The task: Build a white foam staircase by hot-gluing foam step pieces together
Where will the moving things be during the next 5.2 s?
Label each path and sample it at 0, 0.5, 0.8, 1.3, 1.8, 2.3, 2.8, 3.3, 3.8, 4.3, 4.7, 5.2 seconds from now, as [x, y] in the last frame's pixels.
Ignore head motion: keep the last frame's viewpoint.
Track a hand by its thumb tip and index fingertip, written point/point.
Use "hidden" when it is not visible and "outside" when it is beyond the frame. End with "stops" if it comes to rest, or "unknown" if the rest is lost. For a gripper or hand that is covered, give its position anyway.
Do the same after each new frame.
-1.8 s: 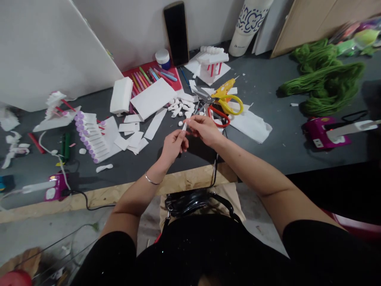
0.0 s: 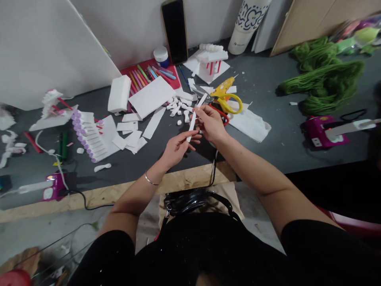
left hand: [192, 142]/[199, 133] [188, 140]/[198, 136] [191, 141]/[195, 141] [192, 136]/[189, 138] [192, 136]/[187, 138] [189, 135]/[185, 136] [190, 134]/[183, 132] [178, 128]/[177, 124] [178, 128]/[178, 124] [183, 133]/[186, 131] [188, 131]/[183, 128] [184, 129]/[180, 132]

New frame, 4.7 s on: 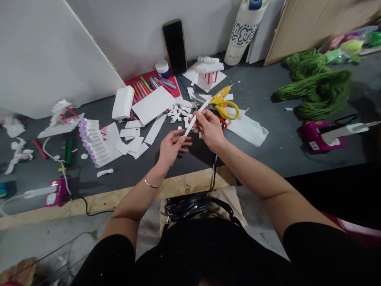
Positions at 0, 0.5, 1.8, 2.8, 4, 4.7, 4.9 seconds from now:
narrow white foam strip: [196, 116] [195, 117] [190, 115] [190, 115] [193, 117] [201, 122] [199, 125]
left hand: [188, 136]/[184, 133] [185, 134]/[181, 138] [183, 137]/[183, 134] [185, 137]/[180, 138] [183, 136]/[179, 139] [180, 133]/[177, 135] [178, 132]/[173, 135]
right hand: [194, 109]/[197, 118] [194, 110]/[196, 117] [179, 127]/[191, 131] [178, 131]/[187, 134] [179, 137]/[183, 134] [179, 131]/[184, 129] [177, 132]/[183, 132]

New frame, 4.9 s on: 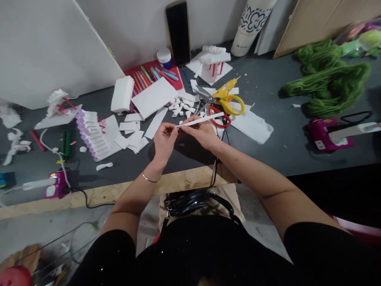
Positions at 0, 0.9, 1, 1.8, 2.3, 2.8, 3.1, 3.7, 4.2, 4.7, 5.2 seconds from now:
narrow white foam strip: [201, 120] [190, 133] [187, 132] [193, 139] [191, 135] [184, 127] stops
left hand: [179, 127]/[174, 130] [181, 135]/[178, 135] [181, 135]/[179, 135] [178, 128]/[177, 132] [180, 128]/[183, 128] [183, 128]/[184, 128] [184, 128]/[185, 128] [181, 128]/[183, 130] [182, 127]/[183, 130] [184, 129]/[186, 125] [182, 129]/[184, 125]
right hand: [178, 127]/[184, 127] [182, 128]/[185, 134] [181, 134]/[183, 136] [177, 129]/[183, 135] [181, 128]/[183, 132] [184, 131]/[183, 133] [183, 130]/[184, 134] [179, 131]/[184, 136] [179, 130]/[183, 135] [185, 128]/[186, 133] [186, 132]/[183, 131]

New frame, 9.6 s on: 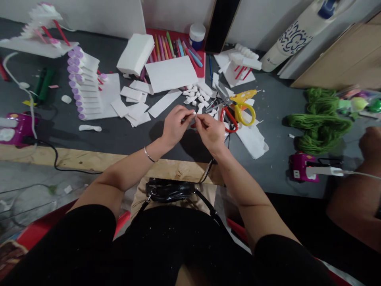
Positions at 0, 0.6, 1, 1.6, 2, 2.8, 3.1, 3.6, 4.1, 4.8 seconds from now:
right hand: [195, 119]/[190, 119] [197, 117]/[194, 118] [195, 118]/[197, 121] [194, 118]/[195, 115] [195, 119]/[195, 120] [193, 116]/[196, 120] [195, 117]/[197, 119] [195, 115]/[195, 117] [204, 109]/[195, 116] [199, 112]/[200, 113]

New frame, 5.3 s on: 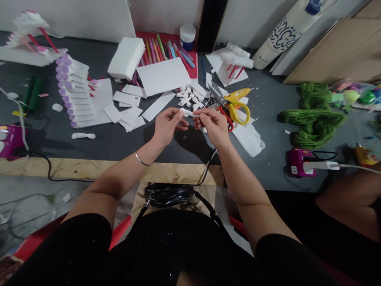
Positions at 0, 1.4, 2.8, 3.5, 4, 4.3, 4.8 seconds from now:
left hand: [187, 111]/[181, 118] [185, 114]/[182, 117] [186, 118]/[190, 112] [187, 116]/[189, 116] [187, 118]/[190, 115] [188, 120]/[192, 112] [190, 118]/[193, 116]
right hand: [198, 112]/[193, 115] [188, 120]/[188, 120] [190, 117]/[185, 118] [188, 118]/[189, 121] [187, 119]/[189, 121] [190, 116]/[192, 120] [189, 119]/[190, 119]

